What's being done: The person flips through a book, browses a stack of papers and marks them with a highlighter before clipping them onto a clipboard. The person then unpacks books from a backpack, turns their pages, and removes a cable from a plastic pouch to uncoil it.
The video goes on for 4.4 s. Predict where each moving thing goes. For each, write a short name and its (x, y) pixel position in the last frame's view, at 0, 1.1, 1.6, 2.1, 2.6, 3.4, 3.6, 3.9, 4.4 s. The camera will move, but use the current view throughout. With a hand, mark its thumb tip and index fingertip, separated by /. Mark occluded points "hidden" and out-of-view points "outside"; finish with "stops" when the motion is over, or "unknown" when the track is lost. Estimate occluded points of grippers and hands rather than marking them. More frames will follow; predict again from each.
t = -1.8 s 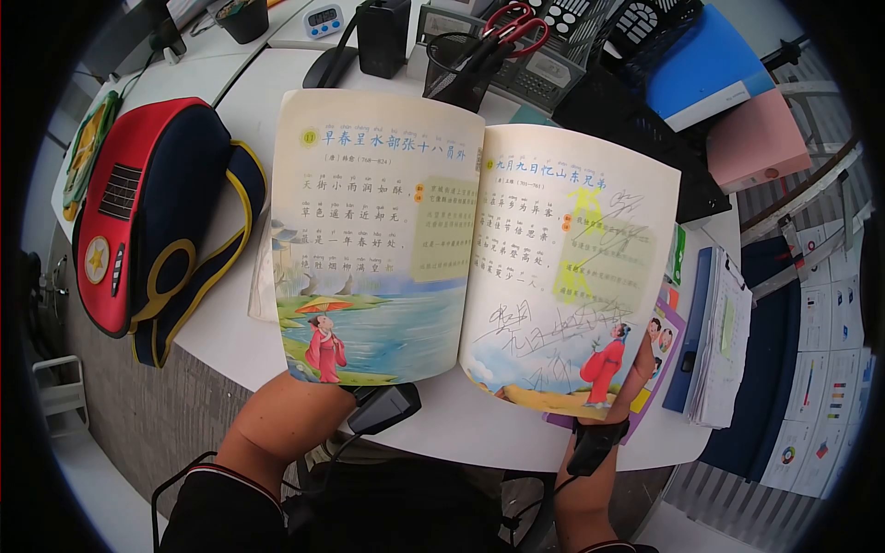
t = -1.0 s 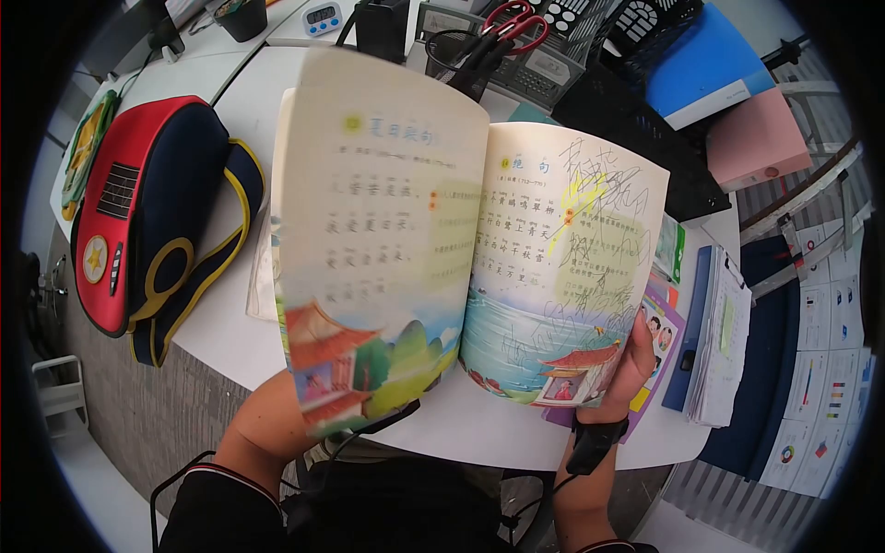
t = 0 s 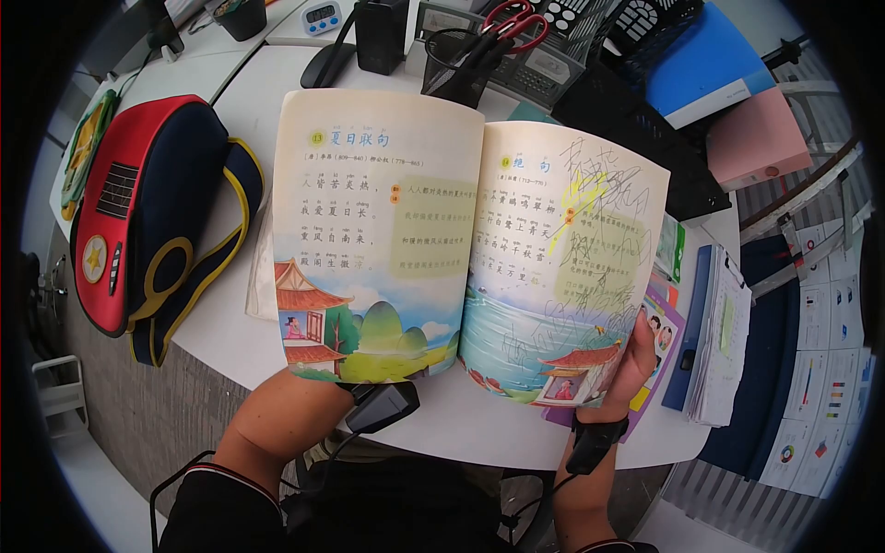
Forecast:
left hand: (439, 314)/(445, 277) (439, 306)/(447, 278) (444, 307)/(456, 284) (443, 302)/(452, 286) (436, 285)/(441, 260) (433, 280)/(441, 269) (437, 290)/(444, 268) (444, 299)/(449, 285) (424, 283)/(426, 273)
right hand: (647, 313)/(622, 279) (646, 311)/(621, 282) (646, 307)/(622, 277) (647, 305)/(623, 277) (648, 306)/(624, 278) (646, 305)/(623, 276) (645, 304)/(622, 277) (628, 306)/(609, 277) (638, 298)/(612, 264)

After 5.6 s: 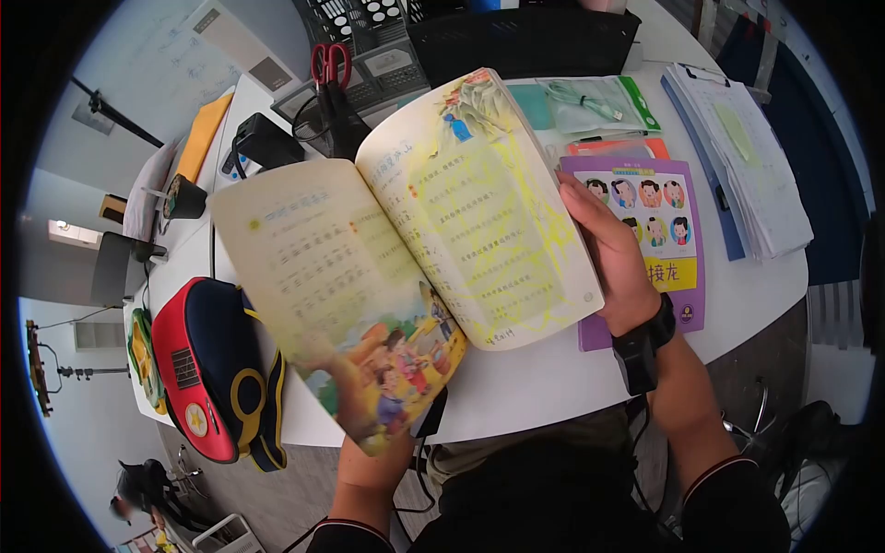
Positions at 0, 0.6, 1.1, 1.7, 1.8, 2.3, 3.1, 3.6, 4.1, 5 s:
left hand: (419, 274)/(426, 266) (431, 284)/(439, 279) (426, 282)/(438, 278) (408, 286)/(422, 284) (405, 286)/(421, 284) (400, 286)/(418, 285) (396, 283)/(417, 285) (392, 281)/(416, 285) (388, 280)/(414, 284) (380, 277)/(409, 282)

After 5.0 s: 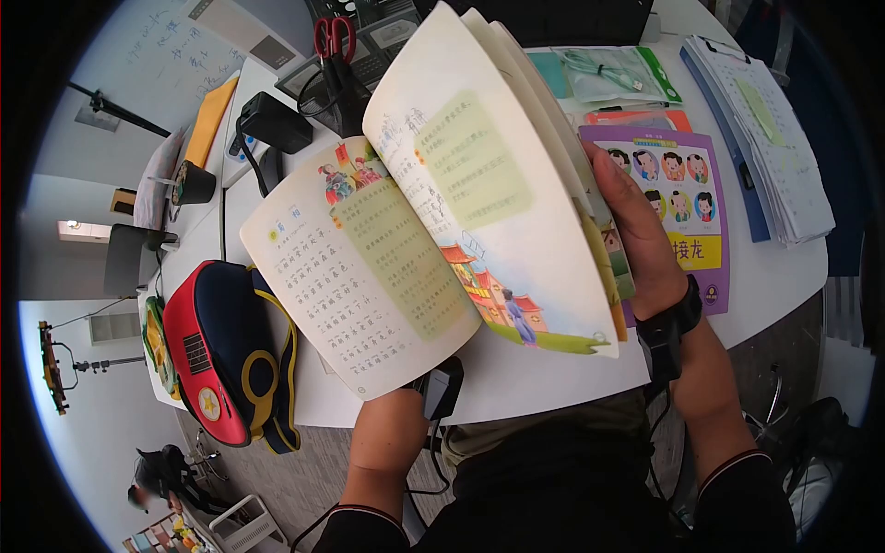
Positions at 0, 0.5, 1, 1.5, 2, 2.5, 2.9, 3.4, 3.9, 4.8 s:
illustrated Chinese poetry book: (426, 227) (428, 229) (428, 231) (427, 228) (426, 235) (430, 231) (429, 224) (443, 234) (449, 304) (480, 335)
left hand: (393, 252)/(422, 257) (387, 251)/(420, 255) (382, 249)/(416, 253) (390, 233)/(426, 231) (390, 225)/(426, 215) (358, 212)/(393, 193) (345, 277)/(372, 247) (367, 307)/(396, 272) (362, 336)/(397, 297) (334, 384)/(382, 337)
right hand: (605, 154)/(543, 143) (602, 149)/(540, 144) (599, 151)/(544, 148) (588, 153)/(536, 153) (577, 167)/(539, 150) (582, 162)/(540, 154) (589, 162)/(552, 147) (672, 302)/(631, 243) (613, 327)/(625, 277) (626, 363)/(636, 322)

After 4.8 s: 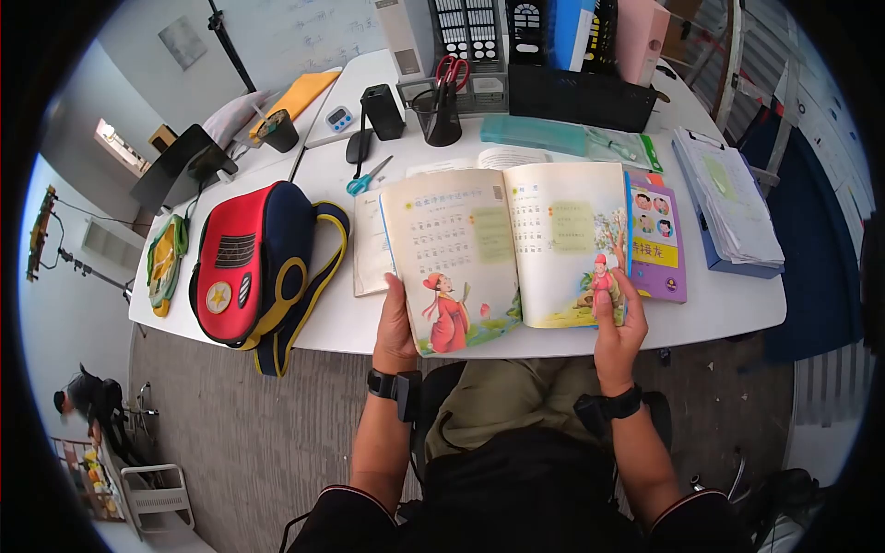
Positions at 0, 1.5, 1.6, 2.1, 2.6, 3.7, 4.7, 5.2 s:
illustrated Chinese poetry book: (512, 252) (555, 262) (547, 266) (523, 240) (497, 227) (501, 227) stops
left hand: (388, 272)/(435, 254) (389, 317)/(434, 280) (392, 337)/(423, 298) (528, 318)/(525, 300) (496, 296)/(499, 276) (507, 291)/(507, 274) stops
right hand: (605, 293)/(612, 272) (667, 300)/(632, 270) (639, 289)/(629, 271) (621, 273)/(629, 243) (596, 257)/(614, 230) (611, 252)/(611, 226) (635, 240)/(614, 232) (622, 248)/(612, 243)

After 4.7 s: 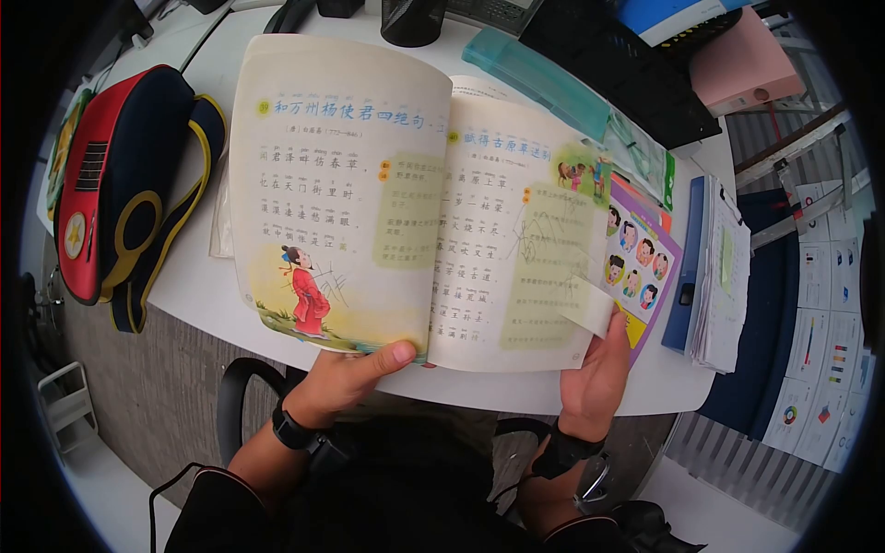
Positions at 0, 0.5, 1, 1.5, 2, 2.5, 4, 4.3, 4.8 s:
right hand: (619, 323)/(595, 290) (597, 323)/(587, 306) (599, 321)/(585, 305) (595, 326)/(587, 295) (561, 339)/(561, 305) stops

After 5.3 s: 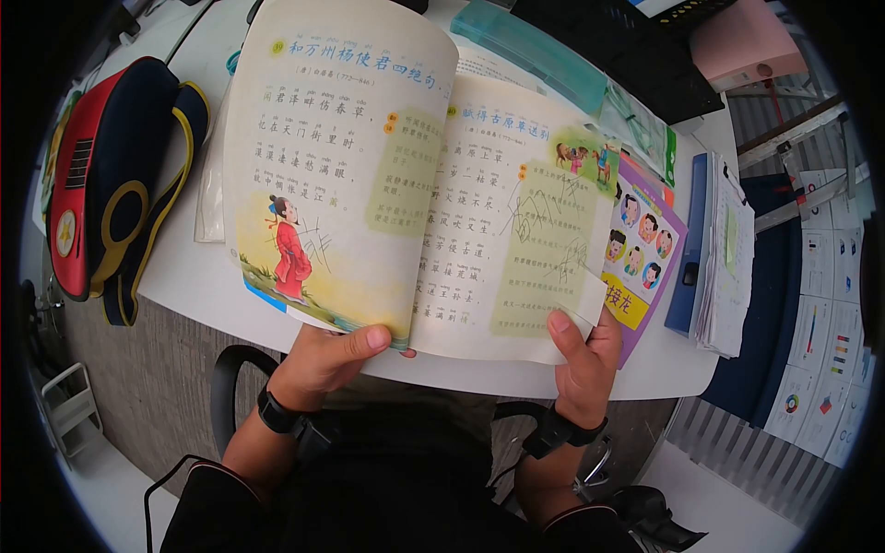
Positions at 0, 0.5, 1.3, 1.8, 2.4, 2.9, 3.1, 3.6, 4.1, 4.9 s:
illustrated Chinese poetry book: (431, 199) (431, 200) (431, 204) (433, 201) (437, 193) (416, 185) (420, 179) (409, 174) stops
left hand: (387, 332)/(394, 254) (386, 333)/(395, 259) (382, 330)/(394, 258) (394, 333)/(399, 271) (405, 327)/(419, 294) (385, 337)/(407, 302) unknown
right hand: (557, 318)/(558, 282) (557, 317)/(558, 283) (562, 317)/(559, 280) (619, 333)/(584, 272) (437, 470)/(480, 326) (325, 406)/(343, 306) (322, 404)/(348, 304) (328, 401)/(355, 312) (327, 400)/(350, 319) (329, 395)/(355, 315)

